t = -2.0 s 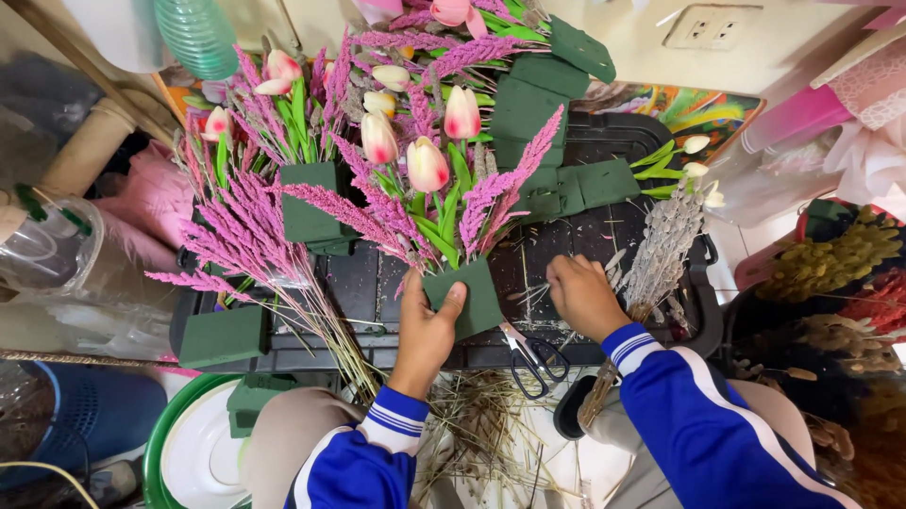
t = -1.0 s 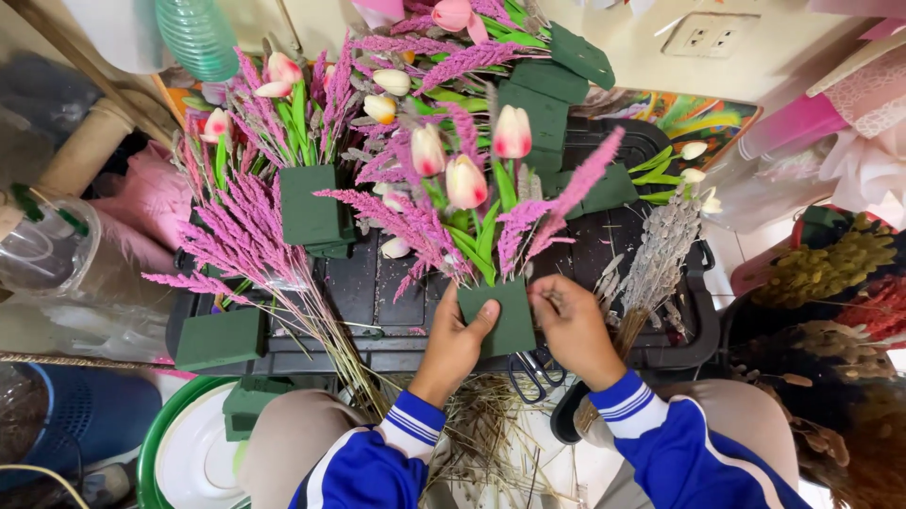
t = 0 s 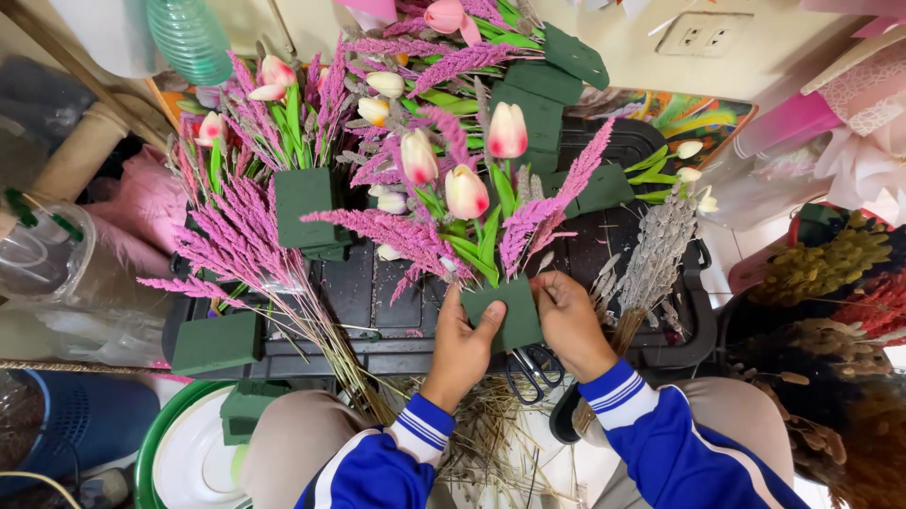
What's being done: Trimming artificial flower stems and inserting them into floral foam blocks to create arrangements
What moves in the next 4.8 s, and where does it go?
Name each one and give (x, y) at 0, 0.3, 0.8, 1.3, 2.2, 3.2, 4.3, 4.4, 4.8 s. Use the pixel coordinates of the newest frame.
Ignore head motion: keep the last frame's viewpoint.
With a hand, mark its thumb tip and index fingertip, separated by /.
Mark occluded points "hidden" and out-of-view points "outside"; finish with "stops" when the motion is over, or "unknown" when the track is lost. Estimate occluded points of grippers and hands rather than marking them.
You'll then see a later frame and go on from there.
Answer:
green foam block with pink tulips and pink spikes: (503, 312) (506, 312) (506, 308) (472, 298) (454, 304) (444, 294) (445, 309) (445, 308) (478, 311)
black-handled scissors: (531, 369) (531, 369) (531, 369) (512, 348) (582, 332) (499, 332) (526, 345) stops
small gray dried sprig: (545, 262) (558, 268) (560, 263) hidden hidden hidden hidden hidden (529, 320)
left hand: (501, 301)/(493, 282) (507, 299)/(497, 277) (504, 294)/(496, 273) (464, 281)/(459, 264) (437, 284)/(437, 261) (440, 275)/(433, 253) (444, 290)/(440, 261) (443, 290)/(439, 261) (482, 296)/(474, 280)
right hand: (534, 288)/(522, 291) (540, 292)/(523, 290) (540, 279)/(529, 276) (511, 368)/(528, 337) (584, 359)/(570, 344) (512, 341)/(513, 337) (537, 377)/(527, 383) (538, 379)/(526, 387) (534, 315)/(526, 302)

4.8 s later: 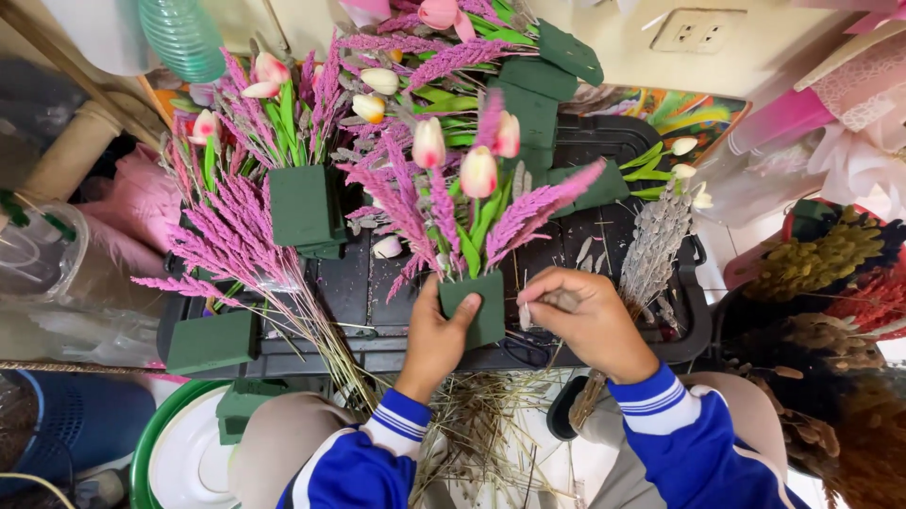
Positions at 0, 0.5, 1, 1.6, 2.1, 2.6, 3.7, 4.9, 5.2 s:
green foam block with pink tulips and pink spikes: (474, 307) (493, 309) (495, 312) (494, 314) (497, 313) (496, 315) (497, 314) (485, 294) (475, 279)
small gray dried sprig: (525, 315) (528, 259) hidden hidden (535, 256) (518, 265) (515, 268) hidden hidden
left hand: (478, 292)/(470, 276) (495, 291)/(487, 283) (496, 296)/(489, 287) (500, 297)/(492, 287) (504, 297)/(496, 285) (501, 296)/(491, 287) (501, 298)/(494, 289) (493, 299)/(485, 269) (478, 287)/(467, 257)
right hand: (529, 311)/(521, 298) (521, 271)/(525, 264) (510, 267)/(517, 264) (504, 275)/(513, 265) (524, 270)/(529, 272) (512, 272)/(519, 278) (510, 274)/(518, 278) (513, 288)/(522, 292) (537, 283)/(539, 277)

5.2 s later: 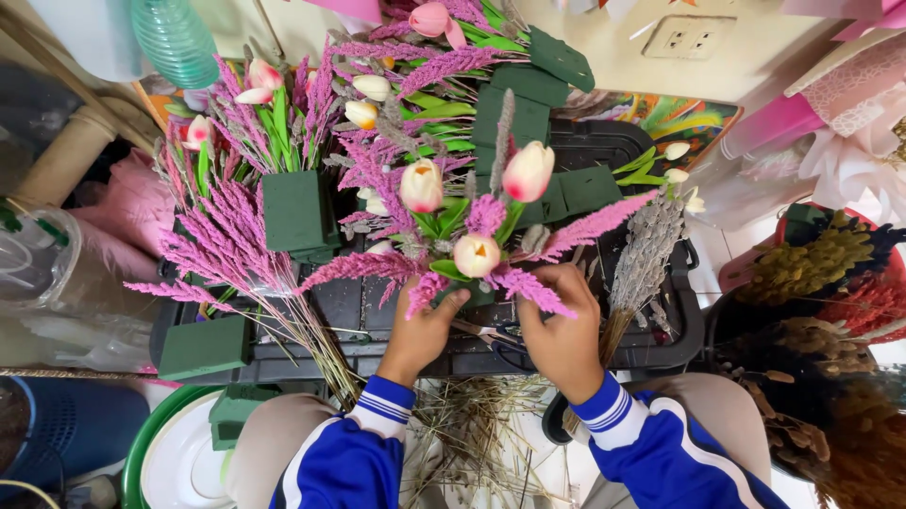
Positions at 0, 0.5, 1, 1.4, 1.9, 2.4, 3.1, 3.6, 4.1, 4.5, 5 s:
green foam block with pink tulips and pink spikes: (467, 284) (478, 280) (365, 317) (176, 303) (266, 203) (278, 203) (269, 203) stops
green foam block with cream tulips: (589, 188) (589, 188) (589, 188) (589, 188) (589, 188) (589, 188) (589, 188) (589, 188) (584, 184) (602, 151) (620, 169)
cream tulip with closed bloom: (660, 178) (660, 178) (660, 178) (660, 178) (660, 178) (660, 178) (660, 178) (660, 178) (656, 175) (666, 158) (713, 121)
cream tulip with drooping petal: (679, 199) (679, 199) (679, 199) (679, 199) (679, 199) (679, 199) (679, 199) (679, 199) (676, 196) (675, 186) (726, 152)
left hand: (470, 292)/(459, 261) (477, 299)/(473, 273) (357, 308)/(332, 272) (145, 291)/(132, 277) (246, 176)/(236, 166) (272, 178)/(257, 175) (460, 327)/(466, 311) (458, 328)/(465, 317) (485, 338)/(492, 326) (483, 332)/(493, 320) (484, 324)/(491, 311)
right hand: (528, 288)/(530, 283) (521, 297)/(517, 274) (523, 295)/(522, 276) (527, 296)/(525, 278) (517, 301)/(519, 284) (517, 304)/(517, 283) (498, 348)/(504, 324) (495, 337)/(493, 324) (600, 179)/(595, 194) (607, 158)/(603, 167) (621, 187)/(637, 205)

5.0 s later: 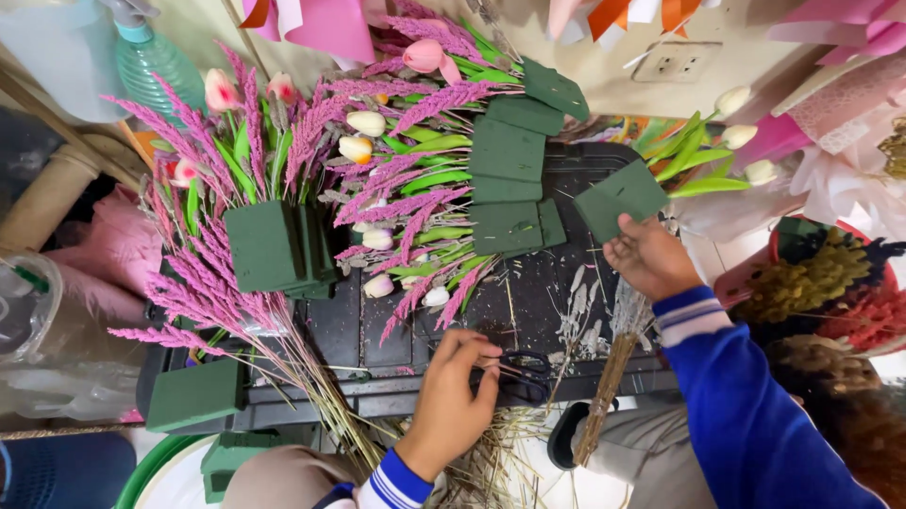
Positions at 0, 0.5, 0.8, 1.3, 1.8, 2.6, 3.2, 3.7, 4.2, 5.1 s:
green foam block with cream tulips: (620, 201) (491, 372) (479, 373) (481, 341) (500, 345) (495, 360) (506, 360) (503, 357) (510, 360) (505, 367)
cream tulip with closed bloom: (711, 151) (486, 303) (461, 284) (429, 277) (468, 260) (506, 272) (565, 284) (668, 268) (647, 312) (579, 291)
cream tulip with drooping petal: (725, 181) (544, 289) (508, 267) (445, 234) (458, 209) (554, 248) (608, 260) (568, 261) (575, 257) (579, 236)
left hand: (491, 368)/(498, 354) (498, 381)/(470, 322) (480, 361)/(469, 328) (502, 360)/(477, 326) (511, 367)/(491, 322) (502, 358)/(483, 335) (516, 361)/(509, 338) (511, 365)/(498, 338) (514, 363)/(505, 342) (511, 368)/(502, 344)
right hand: (620, 216)/(638, 234) (505, 387)/(501, 353) (503, 374)/(503, 330) (484, 396)/(487, 345) (501, 374)/(509, 319) (534, 338)/(535, 334) (526, 333)/(531, 344) (597, 310)/(589, 320) (567, 334)/(570, 337) (535, 335)/(546, 330)

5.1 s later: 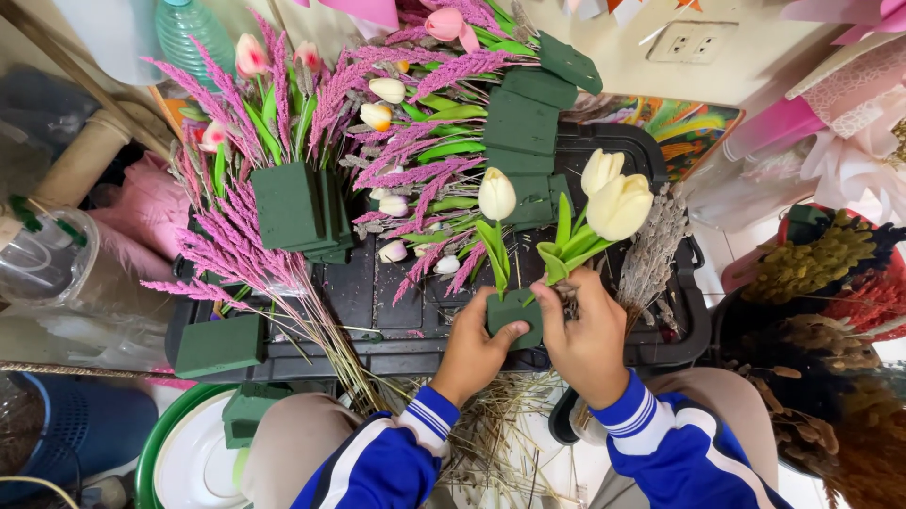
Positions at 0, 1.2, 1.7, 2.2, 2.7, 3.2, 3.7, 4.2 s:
cream tulip with closed bloom: (589, 239) (555, 225) (547, 231) (531, 241) (522, 230) (535, 244) (544, 249) (540, 252)
cream tulip with drooping petal: (590, 194) (591, 211) (580, 209) (570, 204) (564, 197) (578, 205) (588, 208) (589, 212)
right hand: (545, 286)/(555, 283) (537, 285)/(542, 296) (532, 291)/(537, 303) (518, 299)/(526, 302) (535, 299)/(530, 287) (526, 303)/(531, 303) (528, 301)/(533, 301) (558, 290)/(557, 280)

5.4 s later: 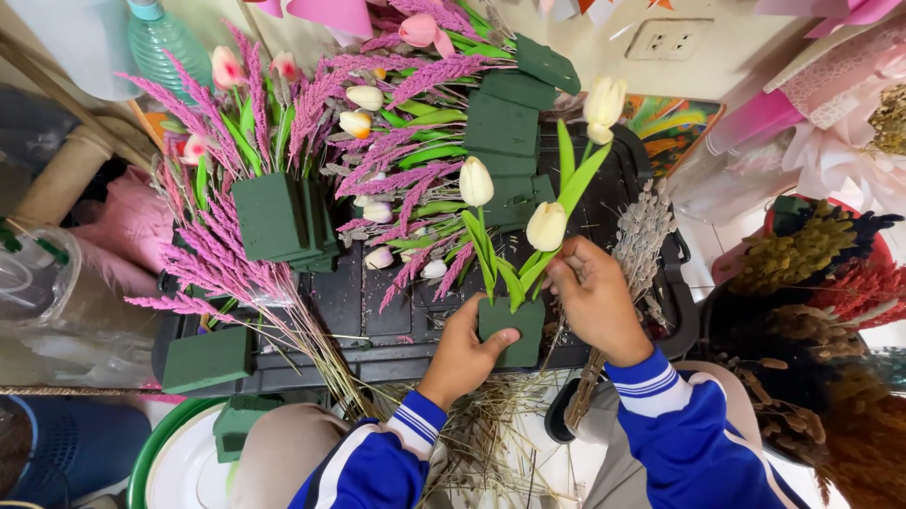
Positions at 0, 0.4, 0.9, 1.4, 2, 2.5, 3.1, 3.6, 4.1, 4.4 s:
green foam block with cream tulips: (511, 332) (512, 334) (510, 334) (511, 338) (512, 335) (510, 335) (509, 337) (508, 334) (495, 322) (492, 317)
cream tulip with closed bloom: (535, 257) (539, 262) (536, 255) (535, 260) (529, 252) (527, 255) (525, 252) (530, 254) (516, 249) (512, 242)
cream tulip with drooping petal: (583, 163) (582, 165) (549, 172) (558, 189) (563, 214) (559, 216) (560, 227) (563, 227) (551, 217) (541, 201)
left hand: (519, 326)/(514, 307) (518, 327)/(514, 310) (515, 327)/(509, 309) (518, 332)/(512, 313) (517, 328)/(512, 309) (515, 323)/(510, 307) (514, 325)/(511, 308) (513, 323)/(508, 302) (495, 317)/(491, 294) (495, 314)/(488, 292)
right hand: (556, 264)/(545, 263) (547, 262)/(537, 257) (538, 283)/(524, 278) (538, 280)/(529, 282) (536, 281)/(527, 285) (536, 280)/(530, 291) (537, 289)/(531, 301) (533, 289)/(530, 305) (522, 319)/(516, 288) (506, 338)/(502, 293)

